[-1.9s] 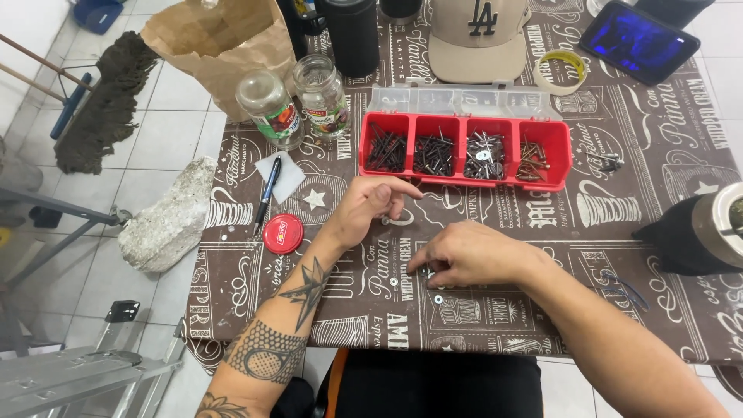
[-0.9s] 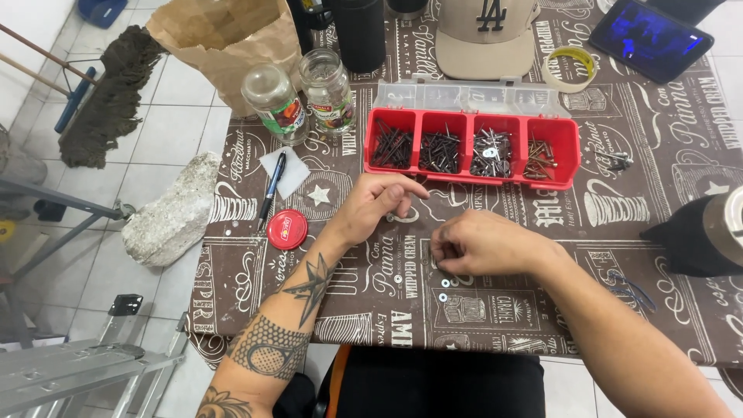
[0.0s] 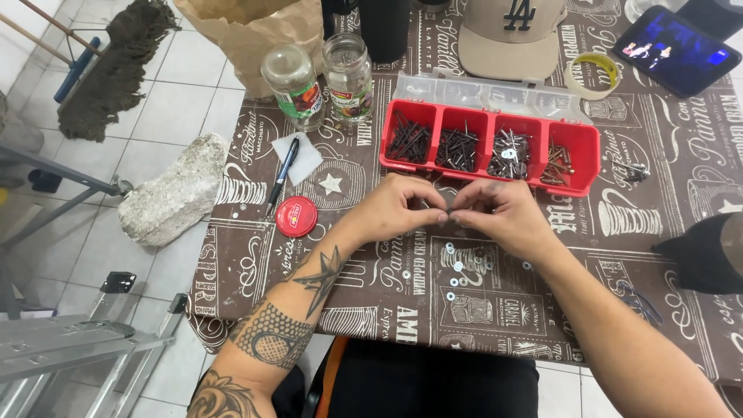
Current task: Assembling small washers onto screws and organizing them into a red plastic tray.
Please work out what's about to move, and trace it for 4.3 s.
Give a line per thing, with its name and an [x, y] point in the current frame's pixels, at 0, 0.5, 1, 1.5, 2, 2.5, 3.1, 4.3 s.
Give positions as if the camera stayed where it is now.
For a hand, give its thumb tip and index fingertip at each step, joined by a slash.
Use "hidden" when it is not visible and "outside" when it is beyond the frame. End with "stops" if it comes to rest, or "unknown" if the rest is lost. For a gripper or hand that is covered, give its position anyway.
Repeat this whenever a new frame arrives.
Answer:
small dark metal washer: [449, 214] [449, 214] [450, 218] [545, 145] hidden hidden hidden hidden
left hand: [444, 218]/[449, 214] [443, 214]/[449, 212] [445, 219]/[449, 218] [444, 207]/[445, 209] [456, 237]/[452, 229] [459, 295]/[455, 286] [481, 300]/[493, 281] [444, 271]/[450, 264]
right hand: [451, 219]/[449, 207] [449, 220]/[449, 207] [450, 227]/[449, 223] [547, 139]/[550, 131] [528, 154]/[530, 141] [510, 161]/[514, 147] [474, 191]/[471, 167] [465, 198]/[463, 179]

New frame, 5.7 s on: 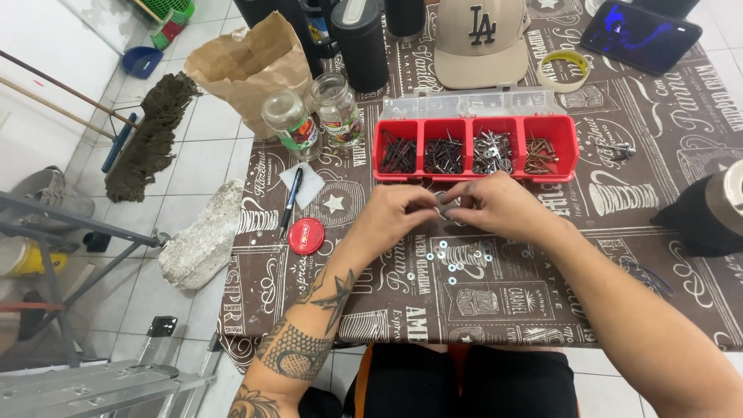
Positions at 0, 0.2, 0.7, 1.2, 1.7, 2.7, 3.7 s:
left hand: [439, 216]/[441, 208] [441, 219]/[435, 208] [442, 211]/[425, 199] [421, 182]/[409, 196] [410, 171]/[398, 188] [414, 173]/[401, 187] [423, 182]/[409, 194]
right hand: [450, 220]/[442, 208] [445, 207]/[436, 192] [438, 214]/[434, 209] [471, 203]/[468, 201] [448, 262]/[454, 258] [442, 256]/[447, 251] [429, 244]/[434, 243]

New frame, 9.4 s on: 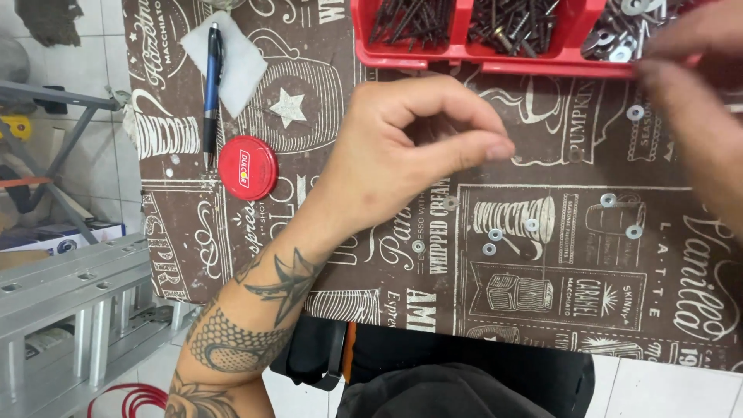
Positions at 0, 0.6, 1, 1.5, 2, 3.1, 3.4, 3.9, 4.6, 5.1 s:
small silver washer: [608, 200] [608, 200] [608, 200] [601, 209] [654, 85] hidden hidden hidden hidden hidden
small silver washer: [634, 231] [634, 231] [634, 231] [634, 231] [634, 231] [687, 57] hidden hidden hidden hidden
small silver washer: [635, 113] [626, 114] [691, 50] hidden hidden hidden hidden hidden hidden hidden
left hand: [507, 148]/[505, 145] [513, 201]/[504, 190] [512, 189]/[506, 179] [508, 190]/[503, 180] [528, 198]/[527, 186] [526, 211]/[523, 198] [523, 215]/[522, 205] [517, 197]/[513, 197] [526, 214]/[509, 203] [520, 202]/[501, 208]
right hand: [648, 49]/[638, 55] [626, 123]/[622, 98] [699, 49]/[692, 45] [613, 216]/[621, 198] [658, 78]/[664, 77] [672, 77]/[707, 60] [573, 197]/[560, 153] [589, 164]/[589, 149] [664, 64]/[665, 49] [537, 240]/[527, 228]

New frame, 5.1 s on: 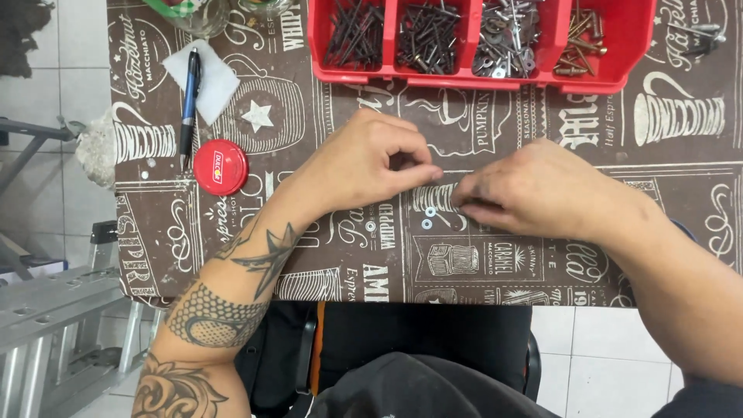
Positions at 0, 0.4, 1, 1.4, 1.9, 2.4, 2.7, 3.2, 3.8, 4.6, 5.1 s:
small silver washer: [457, 204] [526, 105] hidden hidden hidden hidden hidden hidden hidden hidden hidden
small silver washer: [430, 211] [430, 211] [430, 211] [430, 211] [430, 211] [430, 211] [430, 211] [425, 207] [420, 201] [427, 188] [427, 171]
small silver screw: [443, 221] [443, 221] [443, 221] [453, 234] [452, 184] [449, 177] [537, 76] hidden hidden hidden hidden
left hand: [440, 175]/[428, 183] [441, 161]/[427, 169] [433, 143]/[415, 158] [430, 141]/[410, 154] [445, 184]/[456, 177] [442, 181]/[456, 152] [421, 123]/[419, 122] [401, 79]/[396, 88] [418, 111]/[418, 109] [412, 107]/[393, 111] [384, 151]/[363, 156]
right hand: [462, 213]/[455, 207] [535, 99]/[536, 104] [469, 238]/[457, 220] [465, 245]/[439, 232] [458, 200]/[468, 193] [454, 195]/[459, 176] [552, 62]/[544, 63] [420, 223]/[390, 208] [428, 211]/[422, 199] [429, 207]/[423, 200] [421, 199]/[415, 184]

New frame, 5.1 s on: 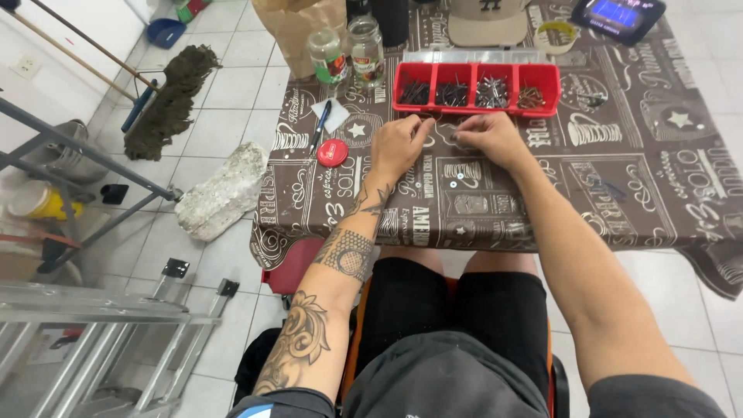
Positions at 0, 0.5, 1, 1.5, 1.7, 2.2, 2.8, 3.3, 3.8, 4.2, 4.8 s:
small silver washer: [456, 134] [458, 134] [496, 103] hidden hidden hidden hidden hidden hidden hidden hidden
small silver washer: [422, 178] [424, 177] [421, 178] [418, 166] [422, 168] [427, 162] [458, 152] hidden hidden hidden hidden
left hand: [433, 123]/[419, 137] [432, 178]/[423, 166] [423, 182]/[422, 178] [418, 170]/[418, 169] [421, 170]/[422, 169] [428, 169]/[427, 163] [410, 153]/[405, 173] [328, 152]/[354, 183] [313, 162]/[366, 165] [316, 160]/[358, 139] [312, 161]/[348, 135]
right hand: [454, 146]/[450, 138] [459, 142]/[456, 134] [493, 105]/[493, 100] [441, 160]/[440, 159] [436, 170]/[433, 164] [431, 167]/[428, 162] [456, 151]/[455, 148] [460, 180]/[455, 171] [459, 186]/[455, 178] [480, 168]/[477, 160] [468, 181]/[471, 180]

